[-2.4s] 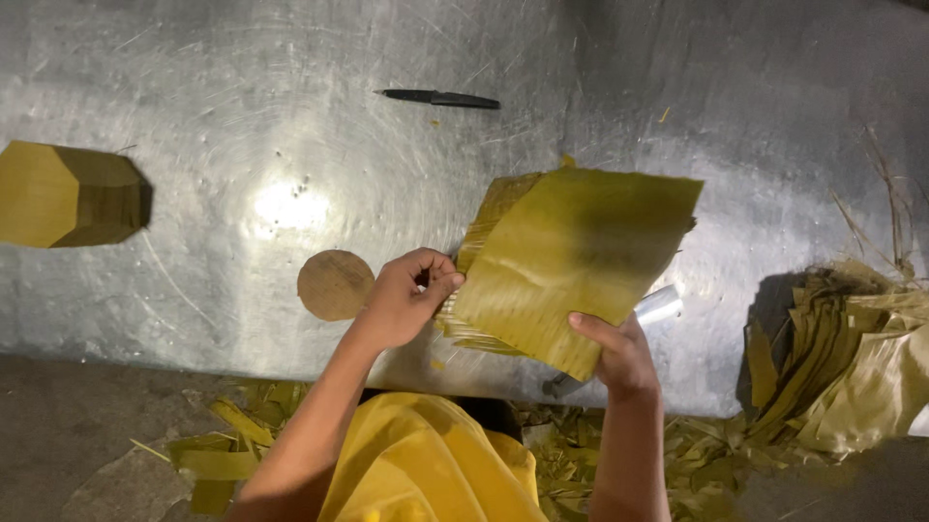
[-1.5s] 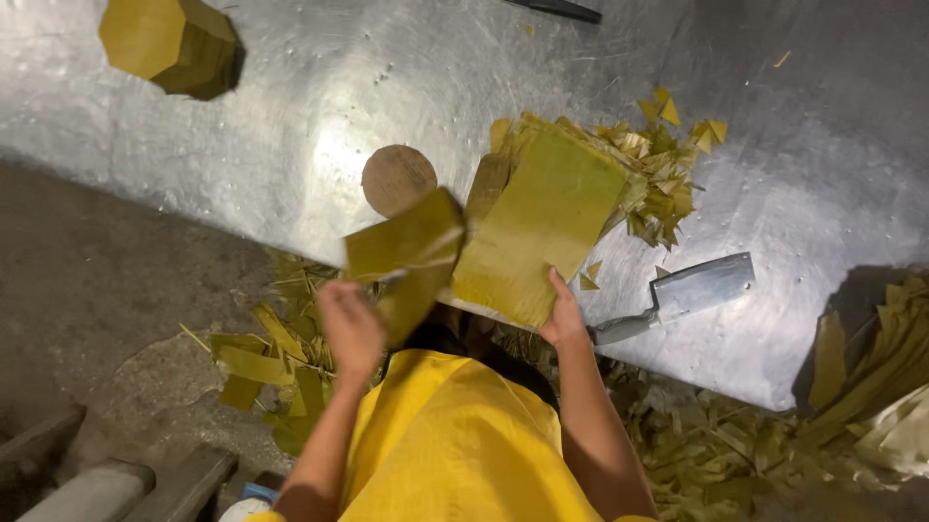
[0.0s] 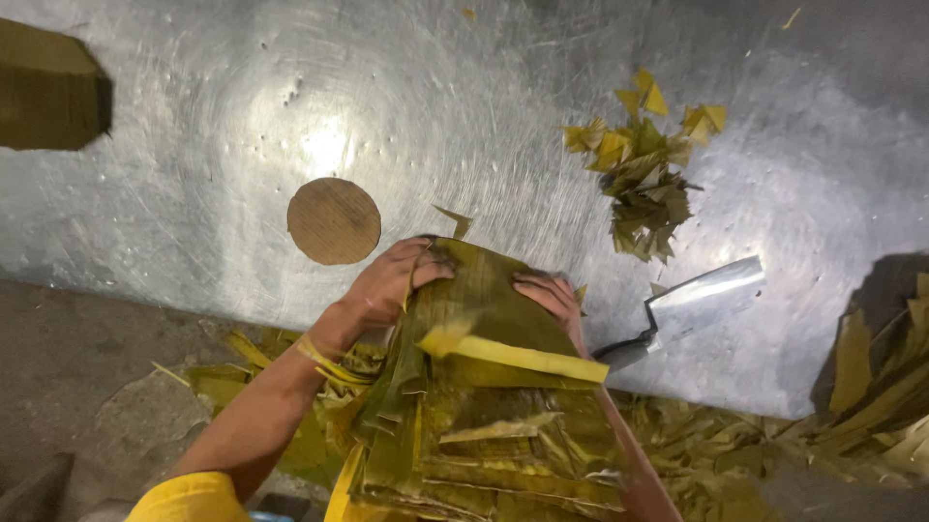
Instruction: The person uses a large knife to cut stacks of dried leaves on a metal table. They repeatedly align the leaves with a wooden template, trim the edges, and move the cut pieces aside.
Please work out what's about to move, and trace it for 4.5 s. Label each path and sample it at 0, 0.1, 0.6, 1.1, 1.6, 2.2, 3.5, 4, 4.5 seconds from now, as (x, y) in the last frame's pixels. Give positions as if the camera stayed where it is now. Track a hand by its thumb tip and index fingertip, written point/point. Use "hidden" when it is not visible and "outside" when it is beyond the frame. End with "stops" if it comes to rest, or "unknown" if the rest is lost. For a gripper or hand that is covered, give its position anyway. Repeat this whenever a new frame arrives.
stack of green leaves: (486, 384) (487, 389) (493, 257) (483, 263) (488, 368) (511, 216) (447, 258) stops
round brown template: (334, 220) (334, 220) (334, 220) (334, 220) (334, 220) (334, 220) (390, 265) (396, 259) (385, 258)
steel cleaver: (685, 304) (685, 304) (685, 304) (685, 304) (685, 304) (685, 304) (685, 304) (685, 304) (662, 304)
left hand: (437, 314)/(452, 273) (439, 310)/(452, 285) (444, 321)/(438, 300) (442, 353)/(438, 293) (428, 295)/(443, 268) (439, 296)/(447, 253) (347, 254)/(351, 243) (382, 247)/(350, 228) (382, 251)/(344, 231)
right hand: (523, 324)/(523, 285) (524, 341)/(525, 303) (510, 343)/(513, 314) (488, 355)/(488, 326) (504, 309)/(510, 280) (498, 325)/(506, 297) (417, 306)/(402, 304) (620, 341)/(661, 347) (655, 341)/(660, 344)

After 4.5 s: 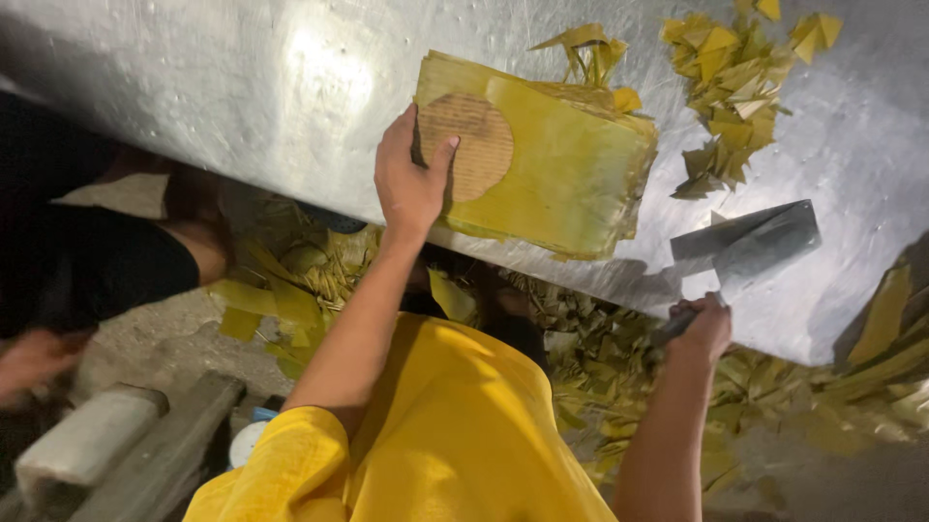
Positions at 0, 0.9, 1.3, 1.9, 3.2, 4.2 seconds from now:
stack of green leaves: (531, 157) (536, 152) (544, 136) (543, 120) (529, 116) (478, 107)
round brown template: (463, 146) (476, 145) (476, 116) (482, 77) stops
steel cleaver: (733, 258) (587, 182) (561, 140) (553, 106) (554, 107) (560, 46)
left hand: (451, 140)/(409, 106) (513, 148)/(532, 105) (522, 138)/(528, 93) (517, 134)/(526, 90) (513, 126)/(522, 76) (506, 135)/(512, 88)
right hand: (709, 296)/(708, 300) (579, 256)/(621, 221) (546, 244)/(580, 200) (515, 245)/(558, 197) (526, 218)/(565, 182) (519, 186)/(555, 145)

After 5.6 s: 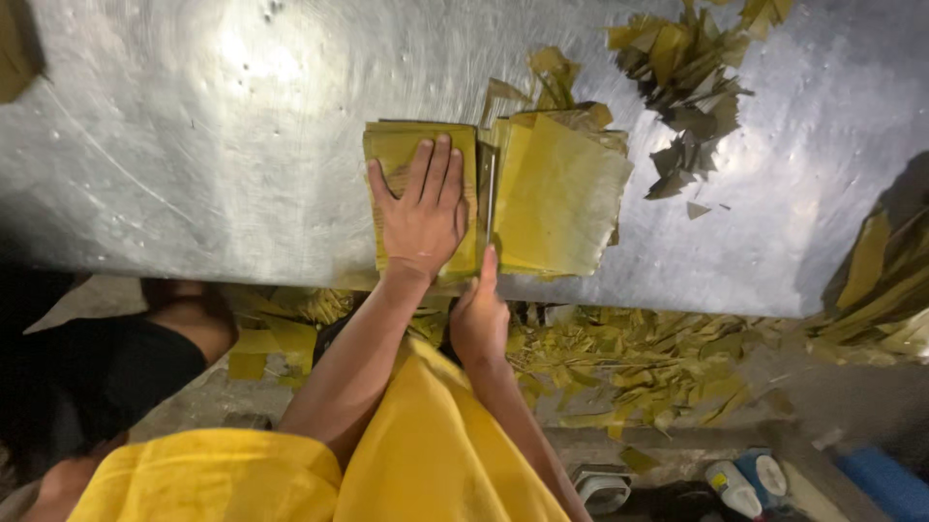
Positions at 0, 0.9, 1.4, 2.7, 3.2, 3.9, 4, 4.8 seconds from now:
stack of green leaves: (422, 199) (418, 179) (420, 179) (408, 262) (551, 275) (554, 215) (549, 214) (520, 274)
round brown template: (420, 204) (419, 188) (404, 185) (398, 271) (531, 292) (541, 220) (534, 221) (500, 293)
steel cleaver: (488, 210) (534, 362) (695, 253) (720, 262) stops
cut half stack of pale green leaves: (560, 194) (560, 194) (560, 194) (560, 194) (560, 194) (596, 206) (593, 200) hidden
left hand: (460, 175)/(457, 132) (453, 168)/(450, 127) (413, 188)/(414, 89) (399, 278)/(385, 215) (544, 305)/(558, 207) (550, 218)/(525, 138) (541, 230)/(512, 151) (475, 277)/(434, 247)
right hand: (474, 269)/(499, 230) (535, 392)/(547, 353) (627, 276)/(673, 266) (429, 285)/(408, 266) (538, 328)/(538, 291) (550, 259)/(532, 243) (544, 267)/(531, 247) (539, 318)/(534, 288)

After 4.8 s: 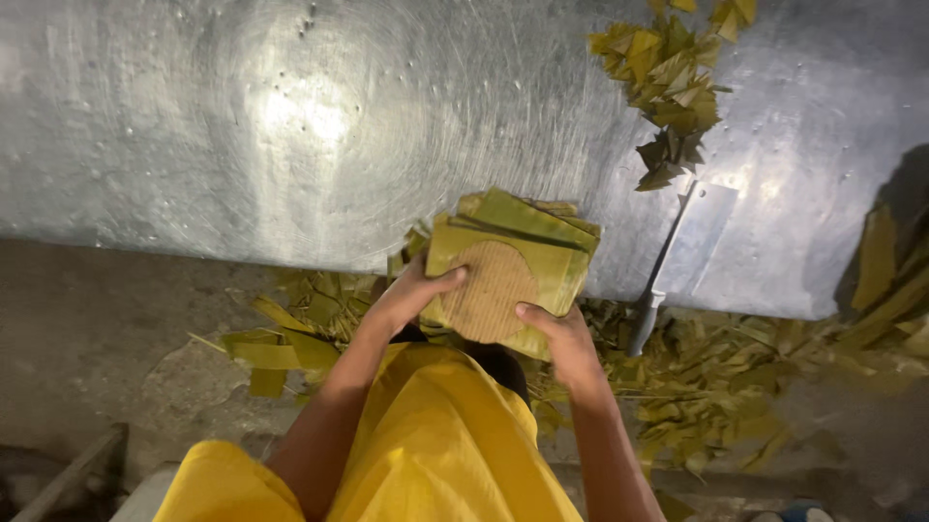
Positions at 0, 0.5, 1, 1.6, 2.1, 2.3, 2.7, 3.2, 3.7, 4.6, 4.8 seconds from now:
stack of green leaves: (508, 273) (551, 268) (526, 178) (493, 189) (497, 207) (497, 149) (483, 180) (457, 175) (448, 190) (441, 194) (434, 195)
round brown template: (488, 291) (563, 303) (485, 262) (472, 246) (461, 232) (456, 225) (471, 187) (440, 191) (430, 199) stops
steel cleaver: (688, 255) (688, 255) (688, 255) (688, 255) (688, 255) (688, 255) (688, 255) (696, 239) (645, 245) (496, 198) (487, 199)
left hand: (460, 272)/(429, 254) (416, 240)/(491, 242) (435, 229)/(444, 164) (413, 187)/(410, 162) (413, 192)/(416, 164) (417, 200)/(430, 128) (455, 158)/(443, 120) (451, 180)/(478, 153) (448, 188)/(455, 162) (404, 147)/(370, 124) (398, 143)/(370, 122)
right hand: (522, 310)/(522, 287) (602, 324)/(582, 291) (527, 270)/(544, 223) (536, 228)/(556, 193) (534, 223)/(552, 194) (514, 224)/(538, 188) (464, 222)/(452, 213) (641, 296)/(699, 292) (585, 318)/(602, 290) (474, 268)/(490, 235) (471, 271)/(485, 238)

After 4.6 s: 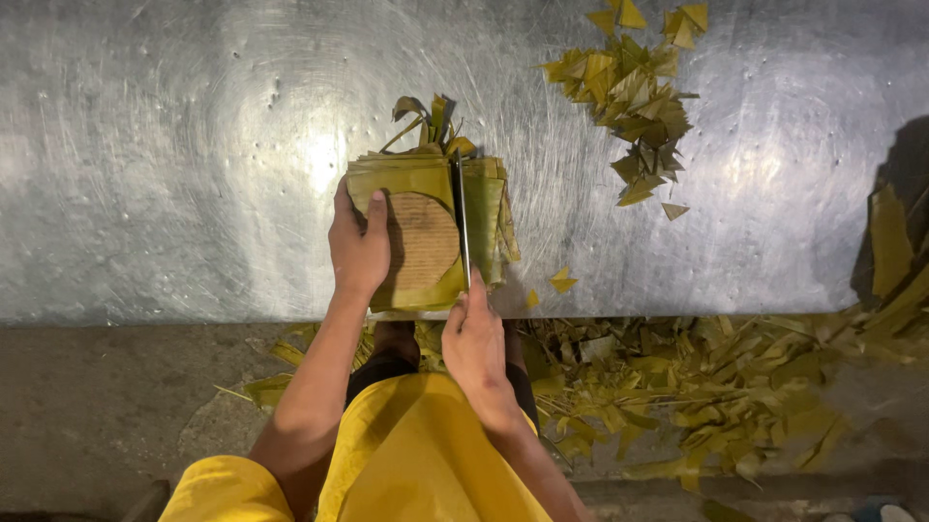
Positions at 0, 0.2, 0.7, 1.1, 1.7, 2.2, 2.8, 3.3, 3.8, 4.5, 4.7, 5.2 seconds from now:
stack of green leaves: (421, 232) (414, 233) (415, 224) (425, 221) (424, 204) (414, 198) (407, 196) (420, 205) (398, 210) (402, 212) (401, 207) (398, 198)
round brown template: (412, 241) (406, 240) (412, 235) (417, 232) (412, 222) (414, 212) (404, 208) (419, 222) (405, 223) (410, 224) (409, 221) (399, 215)
steel cleaver: (464, 235) (458, 236) (484, 223) (466, 200) (459, 144) (474, 192) (472, 193) (472, 166) (456, 187) (482, 212) (478, 205) (455, 137)
left hand: (377, 194)/(345, 176) (371, 191)/(345, 174) (413, 207)/(410, 191) (436, 210)/(436, 196) (437, 204)/(434, 192) (440, 205)/(433, 197) (431, 200)/(425, 195) (443, 209)/(438, 199) (429, 207)/(425, 198) (425, 210)/(420, 206) (425, 198)/(419, 194) (425, 203)/(420, 191)
right hand: (462, 300)/(474, 266) (460, 303)/(471, 268) (480, 297)/(504, 250) (471, 300)/(486, 241) (460, 262)/(477, 208) (467, 286)/(485, 247) (486, 285)/(499, 237) (473, 270)/(487, 218) (472, 298)/(483, 244) (492, 275)/(510, 236) (490, 285)/(505, 242) (447, 257)/(459, 204)

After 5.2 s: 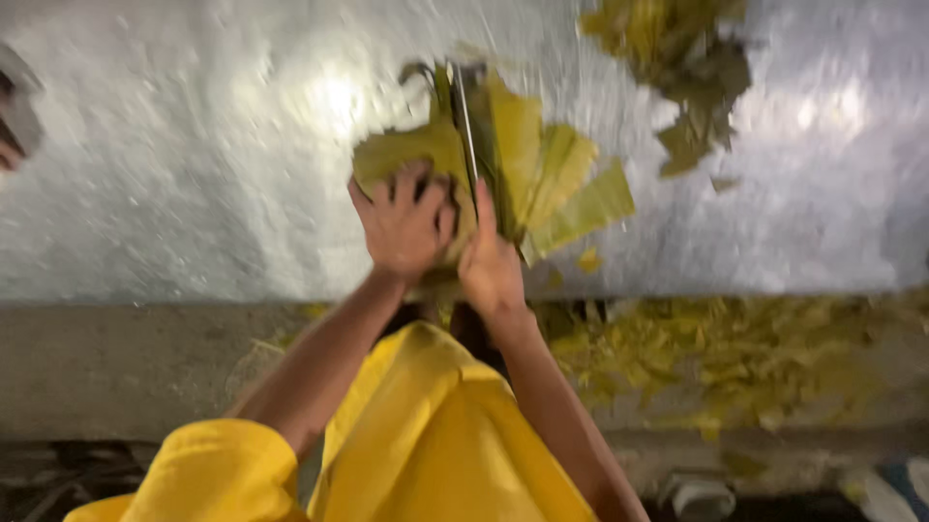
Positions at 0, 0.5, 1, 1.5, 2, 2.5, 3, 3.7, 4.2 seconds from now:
stack of green leaves: (414, 200) (412, 212) (412, 216) (409, 198) (412, 208) (409, 206) (406, 198) (394, 201) (388, 174)
round brown template: (415, 218) (420, 227) (417, 230) (411, 212) (416, 221) (416, 218) (416, 213) (398, 214) (383, 179)
steel cleaver: (469, 138) (591, 199) (477, 225) (463, 174) (502, 268) (650, 296) (423, 104) (550, 250) (500, 280)
bunch of trimmed leaf strips: (559, 171) (633, 231) hidden hidden hidden hidden hidden hidden hidden
left hand: (442, 203)/(436, 191) (435, 205)/(432, 196) (434, 200)/(428, 192) (439, 203)/(429, 194) (432, 198)/(426, 190) (432, 193)/(425, 189) (430, 180)/(421, 173) (413, 184)/(402, 180) (371, 202)/(386, 144)
right hand: (468, 255)/(478, 199) (554, 278)/(590, 243) (492, 302)/(500, 242) (474, 292)/(484, 217) (508, 351)/(527, 302) (605, 343)/(655, 320) (485, 135)/(486, 123) (554, 310)/(551, 310) (522, 330)/(522, 322)

